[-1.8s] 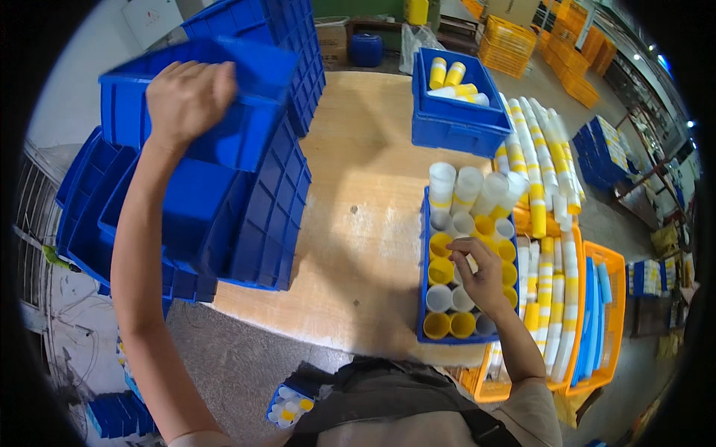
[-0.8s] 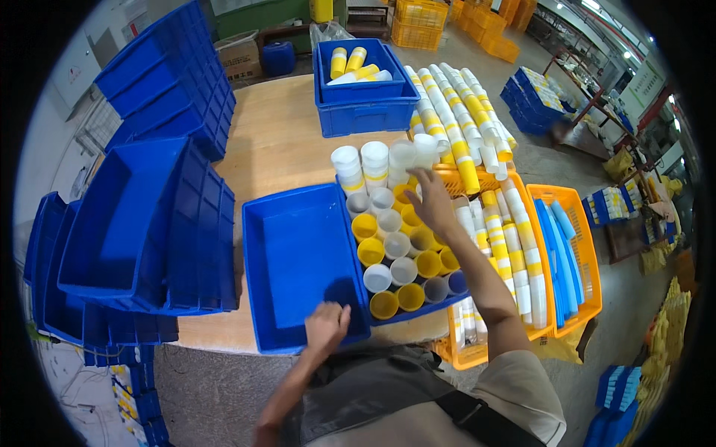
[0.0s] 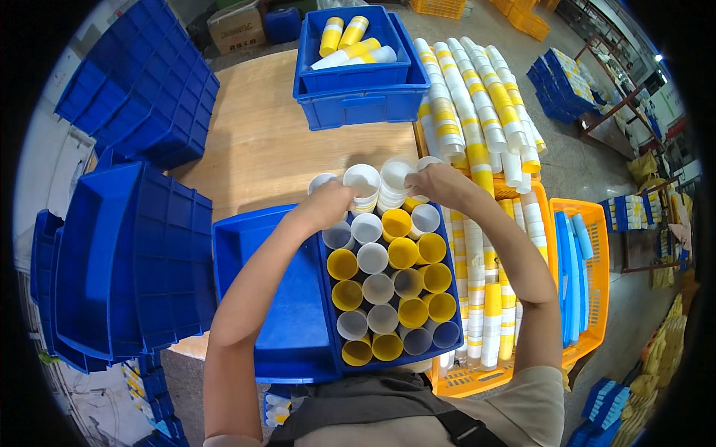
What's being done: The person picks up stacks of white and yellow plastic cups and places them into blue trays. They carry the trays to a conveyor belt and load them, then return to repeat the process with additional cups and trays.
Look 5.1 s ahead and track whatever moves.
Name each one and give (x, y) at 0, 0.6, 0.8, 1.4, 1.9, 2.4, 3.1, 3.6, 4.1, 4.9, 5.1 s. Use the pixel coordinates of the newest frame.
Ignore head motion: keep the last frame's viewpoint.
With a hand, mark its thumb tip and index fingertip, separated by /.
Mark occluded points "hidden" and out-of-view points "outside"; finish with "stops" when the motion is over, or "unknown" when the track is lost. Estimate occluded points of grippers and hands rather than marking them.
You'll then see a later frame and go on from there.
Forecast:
pair of white plastic cups: (345, 183) (308, 165) (246, 234) (234, 234) stops
pair of translucent plastic cups: (412, 173) (416, 153) (303, 248) (279, 226) stops
pair of white plastic cups: hidden hidden (341, 190) (341, 190) (346, 187) (348, 186) (349, 185) (311, 174) (242, 262) (235, 264) (235, 264)
pair of translucent plastic cups: hidden hidden (409, 180) (409, 180) (414, 179) (417, 175) (415, 172) (416, 161) (291, 251) (286, 256) (286, 256)
left hand: (353, 204)/(352, 199) (301, 199)/(307, 191) (247, 249)/(250, 239) (325, 212)/(331, 192) (345, 205)/(350, 202) (355, 201)/(354, 198) (355, 205)/(350, 200) (312, 203)/(320, 191) (258, 279)/(255, 258) (355, 209)/(356, 204) (354, 204)/(356, 198)
right hand: (412, 191)/(409, 184) (424, 183)/(423, 169) (326, 263)/(321, 248) (377, 208)/(373, 187) (415, 198)/(413, 193) (416, 194)/(414, 187) (415, 193)/(415, 185) (430, 186)/(420, 174) (288, 279)/(293, 257) (414, 197)/(409, 193) (414, 198)/(410, 190)

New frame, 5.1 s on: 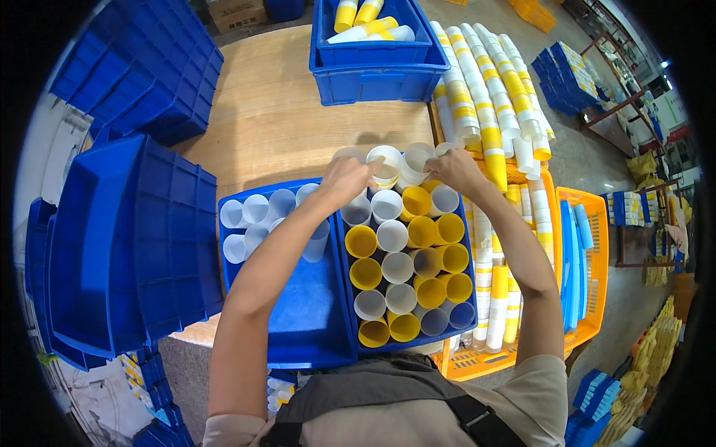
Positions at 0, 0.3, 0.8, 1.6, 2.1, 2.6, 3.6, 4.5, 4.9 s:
pair of white plastic cups: (367, 163) (366, 155) (253, 289) (245, 275) stops
pair of translucent plastic cups: (433, 158) (432, 151) (314, 270) (314, 270) (314, 270) (314, 270) (308, 257) (308, 263) (308, 263)
yellow and clear cup pair: hidden hidden (367, 174) (367, 170) (370, 167) (316, 235) (255, 304) stops
pair of translucent plastic cups: hidden hidden (427, 169) (429, 165) (431, 164) (427, 163) (317, 330) (306, 296) (306, 296)
left hand: (371, 181)/(373, 175) (366, 175)/(368, 169) (255, 300)/(263, 293) (366, 189)/(370, 179) (370, 183)/(366, 181) (314, 258)/(320, 245) (297, 267)/(297, 262) (370, 190)/(371, 190) (369, 186)/(370, 185)
right hand: (430, 178)/(427, 169) (434, 170)/(430, 162) (327, 284)/(322, 277) (432, 189)/(426, 177) (428, 182)/(426, 176) (439, 174)/(433, 165) (334, 333)/(329, 330) (428, 187)/(424, 183) (424, 184)/(425, 178)

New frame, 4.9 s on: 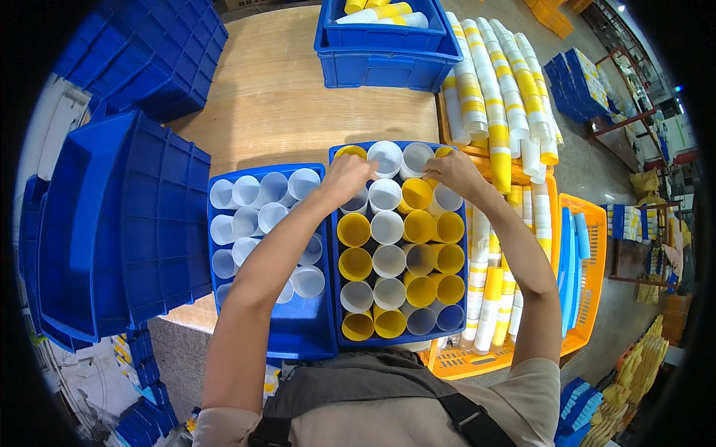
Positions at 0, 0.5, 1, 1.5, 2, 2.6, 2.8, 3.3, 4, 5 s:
yellow and white cup pair: (368, 159) (369, 160) (370, 158) (366, 148) (250, 324) (242, 312) stops
clear and yellow cup pair: (432, 159) (431, 162) (432, 161) (440, 147) (308, 319) (295, 314) stops
stack of yellow and white cups: (375, 13) (375, 13) (375, 13) (375, 13) (375, 13) (375, 13) (375, 13) (374, 58) (270, 319) (238, 420)
left hand: (369, 174)/(369, 173) (360, 181)/(375, 166) (372, 175)/(371, 172) (364, 166)/(369, 161) (250, 333)/(258, 325) (244, 326)/(236, 304) (247, 311)/(235, 291) (275, 313)/(263, 293) (264, 316)/(275, 292) (236, 420)/(255, 396)
right hand: (426, 177)/(427, 171) (431, 179)/(419, 170) (427, 178)/(422, 170) (444, 165)/(442, 157) (313, 336)/(315, 326) (353, 96)/(361, 71) (367, 42)/(384, 25) (375, 70)/(360, 49) (280, 291)/(254, 274) (284, 345)/(278, 318)

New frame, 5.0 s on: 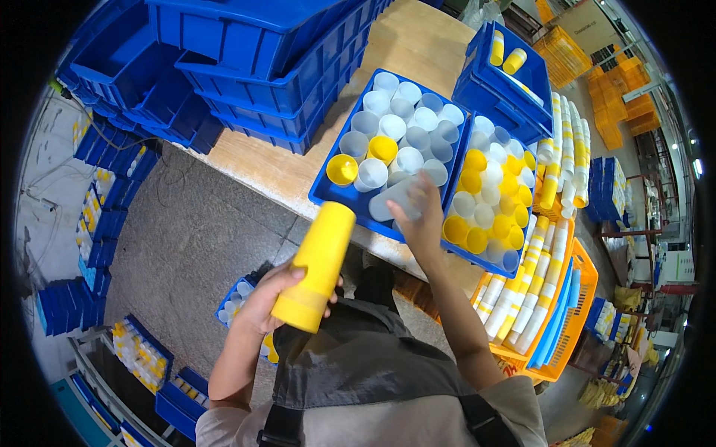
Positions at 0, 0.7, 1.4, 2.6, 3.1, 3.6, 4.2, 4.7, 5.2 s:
blue plastic tray: (392, 154) (392, 154) (392, 154) (443, 161) (437, 197) (255, 345) (249, 334) (220, 324) hidden
stack of yellow and white cups: (314, 266) (293, 262) (339, 218) hidden hidden hidden hidden hidden hidden
left hand: (304, 270)/(330, 258) (288, 270)/(302, 258) (307, 232)/(309, 210) (411, 140)/(389, 141) (411, 191)/(376, 176) (251, 369)/(237, 352) (258, 346)/(250, 341) (247, 434)/(251, 434) outside
right hand: (390, 214)/(409, 181) (347, 219)/(353, 177) (332, 235)/(351, 187) (502, 158)/(502, 151) (468, 170)/(461, 158) (300, 279)/(297, 282) (269, 285)/(277, 282) (220, 335)/(216, 328) (132, 402)/(131, 400)

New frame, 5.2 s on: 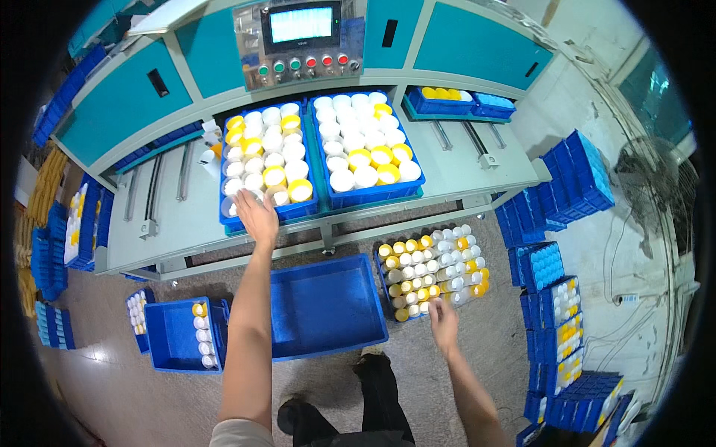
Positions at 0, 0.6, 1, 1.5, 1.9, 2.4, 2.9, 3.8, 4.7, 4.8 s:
two white cups of cotton swabs: (241, 205) (241, 205) (241, 205) (241, 205) (241, 205) (241, 205) (247, 190) (400, 295) hidden hidden
yellow and clear cups of cotton swabs: (289, 193) (289, 193) (289, 193) (289, 193) (289, 193) (289, 193) (298, 178) (432, 286) hidden hidden
left hand: (265, 197)/(243, 189) (273, 188)/(251, 185) (271, 193)/(249, 188) (261, 196)/(235, 198) (262, 202)/(235, 206) (262, 196)/(236, 202) (241, 191)/(235, 196) (402, 295)/(399, 298) (351, 179)/(338, 182) (350, 175)/(341, 176)
right hand: (430, 307)/(432, 305) (345, 191)/(346, 195) (379, 168)/(377, 168) (398, 147)/(401, 147) (380, 87)/(377, 92) (303, 181)/(311, 182) (310, 178)/(320, 179) (432, 287)/(437, 288) (393, 175)/(403, 173) (400, 170)/(406, 167)

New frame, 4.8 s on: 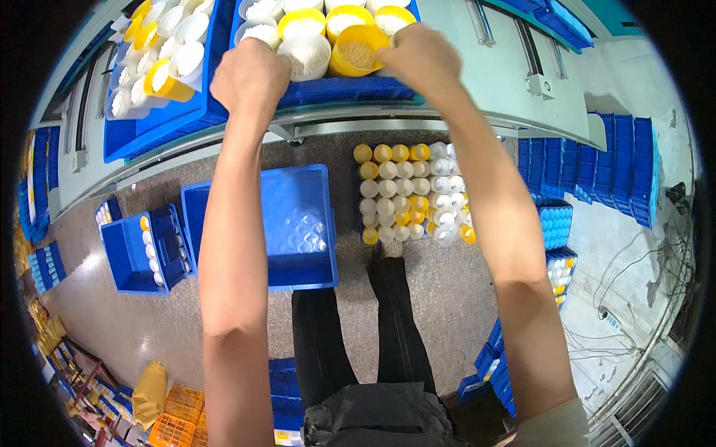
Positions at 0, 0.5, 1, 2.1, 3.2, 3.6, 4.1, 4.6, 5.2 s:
two white cups of cotton swabs: (285, 53) (383, 240) (372, 230) hidden hidden hidden hidden hidden hidden
yellow and white cups of cotton swabs: (376, 49) (435, 235) (414, 225) hidden hidden hidden hidden hidden hidden
bunch of twelve cotton swab cups: hidden hidden hidden (330, 0) (300, 199) (284, 249) (298, 249) (277, 234) (277, 234)
left hand: (275, 60)/(261, 63) (380, 245)/(372, 253) (370, 229)/(365, 236) outside (282, 237)/(282, 176) (268, 263)/(272, 237) (289, 265)/(287, 235) (284, 240)/(282, 235) outside
right hand: (382, 55)/(397, 53) (438, 237)/(446, 234) (417, 230)/(422, 231) outside (387, 247)/(358, 167) (305, 265)/(300, 235) (316, 264)/(310, 236) (304, 212)/(290, 184) outside

